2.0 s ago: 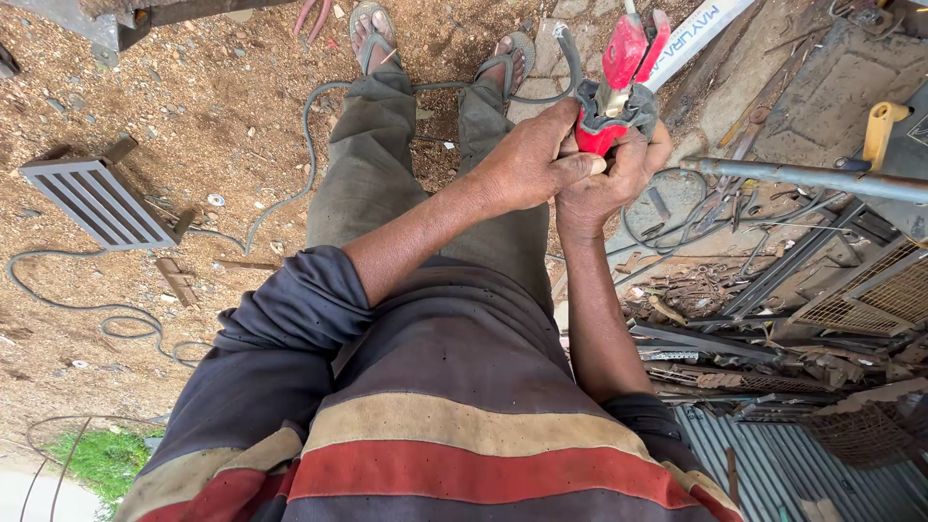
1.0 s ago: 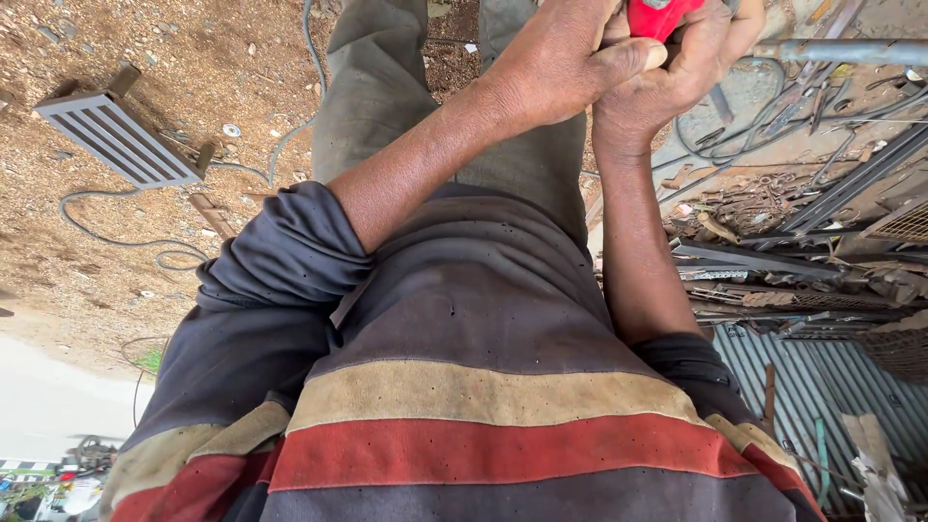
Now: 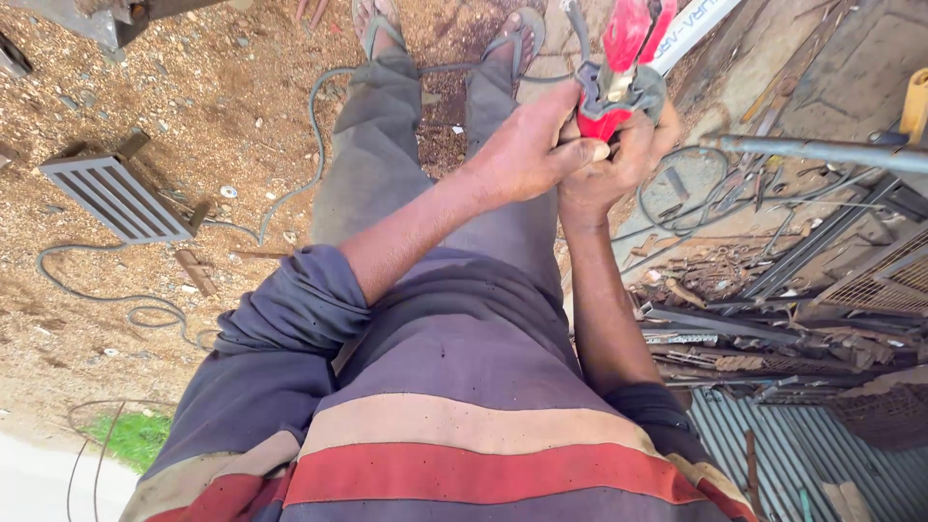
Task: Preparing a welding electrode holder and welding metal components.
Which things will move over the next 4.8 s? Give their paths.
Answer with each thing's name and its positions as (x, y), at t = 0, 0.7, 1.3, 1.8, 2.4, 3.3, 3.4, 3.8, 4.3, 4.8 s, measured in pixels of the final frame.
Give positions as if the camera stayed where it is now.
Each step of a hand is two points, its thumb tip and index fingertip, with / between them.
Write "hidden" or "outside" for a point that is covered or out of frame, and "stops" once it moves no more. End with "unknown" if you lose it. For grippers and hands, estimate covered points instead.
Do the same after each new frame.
red welding electrode holder: (619, 81) (543, 93) (519, 81) (518, 34) (526, 87) (526, 37) (535, 41) (521, 33) (522, 32) (533, 82)
left hand: (600, 150)/(582, 100) (550, 127)/(531, 102) (529, 110)/(517, 83) (528, 111)/(505, 64) (537, 111)/(521, 89) (527, 114)/(504, 73) (534, 119)/(516, 81) (529, 114)/(505, 88) (532, 117)/(506, 87) (539, 117)/(521, 83)
right hand: (573, 110)/(610, 95) (511, 89)/(553, 72) (483, 80)/(524, 53) (496, 81)/(529, 45) (493, 82)/(532, 73) (497, 86)/(534, 55) (503, 82)/(542, 53) (497, 82)/(533, 52) (497, 83)/(534, 50) (505, 84)/(531, 75)

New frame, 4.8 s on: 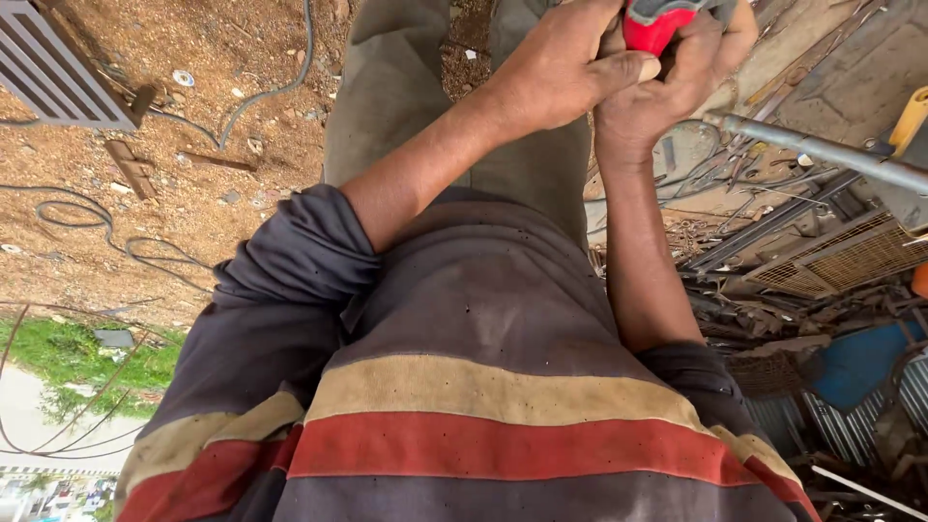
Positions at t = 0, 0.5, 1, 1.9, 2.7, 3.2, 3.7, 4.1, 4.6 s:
red welding electrode holder: (658, 23) (642, 27) (644, 16) (680, 14) hidden hidden hidden outside outside
left hand: (651, 67)/(640, 22) (642, 66)/(631, 28) (640, 60)/(626, 19) (642, 91)/(637, 18) (543, 63)/(521, 78) (533, 32)/(520, 46) outside/(512, 18) outside outside
right hand: (624, 18)/(660, 14) (597, 14)/(656, 13) (609, 14)/(658, 5) (622, 39)/(668, 25) unknown

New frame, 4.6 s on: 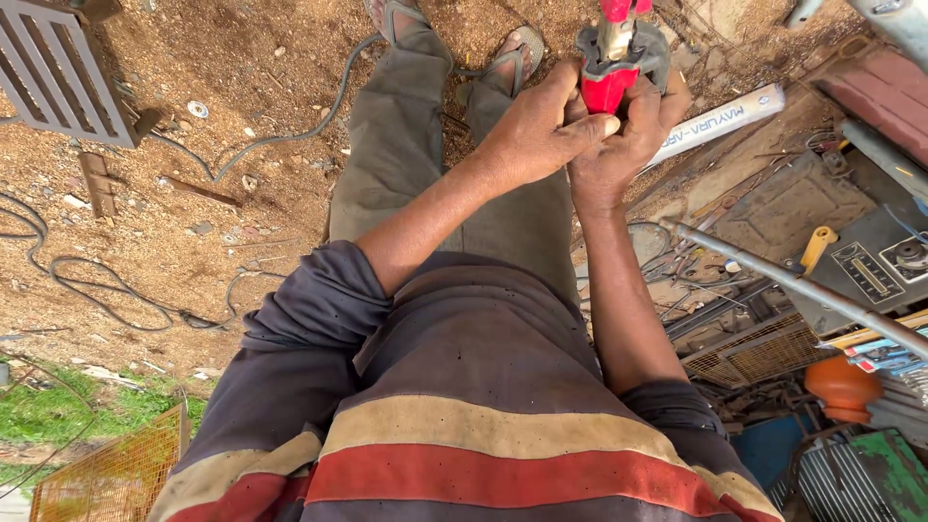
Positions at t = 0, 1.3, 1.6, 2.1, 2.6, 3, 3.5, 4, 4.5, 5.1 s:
red welding electrode holder: (615, 49) (618, 46) (617, 44) (614, 101) (606, 105) (612, 81) (631, 50) (621, 40) (618, 39) (630, 45)
left hand: (611, 125)/(593, 78) (611, 129)/(596, 77) (611, 127)/(595, 71) (619, 129)/(602, 105) (612, 124)/(590, 113) (611, 123)/(589, 99) (610, 131)/(601, 76) (608, 127)/(593, 82) (608, 124)/(591, 84) (615, 133)/(603, 79)
right hand: (575, 94)/(615, 81) (577, 96)/(615, 80) (575, 95)/(625, 66) (593, 99)/(628, 85) (579, 97)/(622, 84) stops

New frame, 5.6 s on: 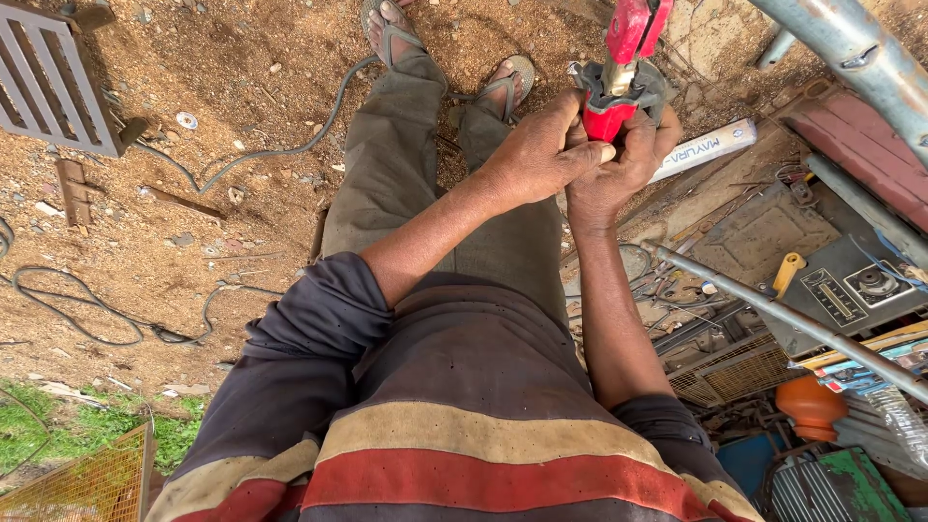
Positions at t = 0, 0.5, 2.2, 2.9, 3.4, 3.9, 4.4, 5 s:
red welding electrode holder: (621, 73) (618, 73) (528, 68) (514, 5) (525, 5) (514, 4) (509, 2) (599, 100)
left hand: (606, 154)/(593, 107) (605, 155)/(590, 107) (525, 78)/(518, 91) (530, 76)/(504, 59) (537, 84)/(514, 49) (532, 83)/(504, 70) (529, 78)/(504, 63) (597, 135)/(581, 92)
right hand: (577, 118)/(618, 99) (575, 117)/(612, 102) (496, 61)/(536, 50) (486, 49)/(522, 24) (490, 57)/(534, 23) (488, 56)/(523, 29) (484, 51)/(521, 25) (562, 110)/(600, 92)

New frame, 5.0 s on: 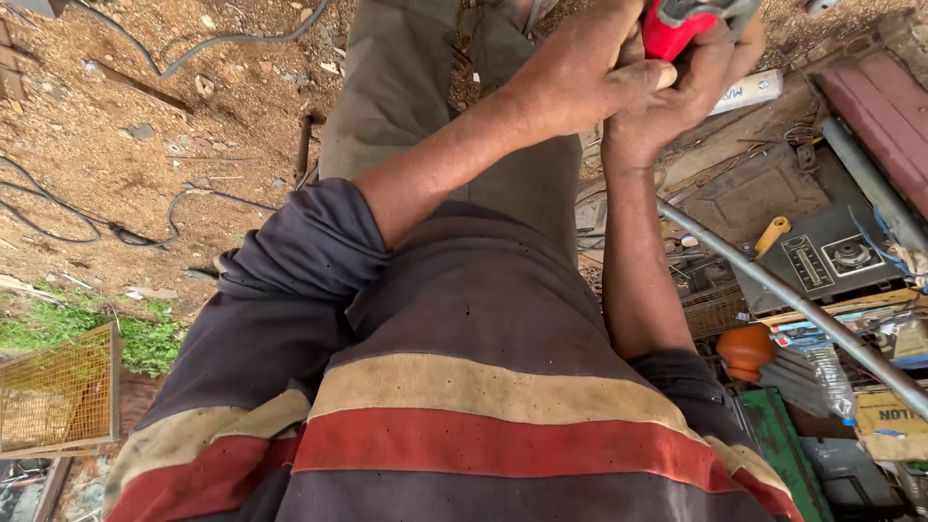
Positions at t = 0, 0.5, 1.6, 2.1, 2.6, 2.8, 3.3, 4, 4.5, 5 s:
red welding electrode holder: (682, 23) (680, 71) outside outside outside outside outside outside outside outside
left hand: (666, 68)/(659, 10) (677, 95)/(650, 91) (676, 87)/(666, 28) (638, 46)/outside outside/(590, 1) outside outside outside outside outside
right hand: (637, 30)/(685, 13) (660, 60)/(696, 57) (658, 41)/(703, 24) outside outside outside outside outside outside outside

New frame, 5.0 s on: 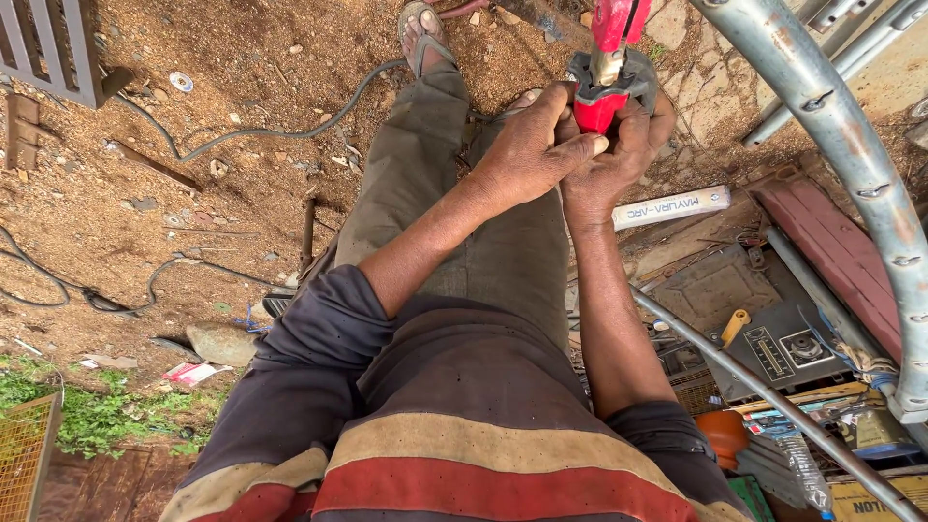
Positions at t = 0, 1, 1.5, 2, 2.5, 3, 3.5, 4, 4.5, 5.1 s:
red welding electrode holder: (608, 67) (605, 63) (605, 68) (636, 147) (662, 211) (669, 181) (677, 147) (677, 143) (648, 198) (645, 189)
left hand: (599, 147)/(584, 99) (598, 143)/(579, 89) (599, 146)/(580, 96) (626, 182)/(605, 155) (662, 230)/(645, 211) (649, 199)/(629, 201) (653, 208)/(642, 171) (654, 207)/(646, 163) (648, 208)/(629, 209) (645, 200)/(623, 202)
right hand: (570, 114)/(608, 98) (568, 111)/(606, 94) (565, 112)/(610, 92) (604, 157)/(635, 145) (642, 200)/(672, 201) (633, 183)/(662, 187) (634, 175)/(668, 170) (632, 173)/(666, 168) (639, 192)/(663, 185) (630, 180)/(656, 177)

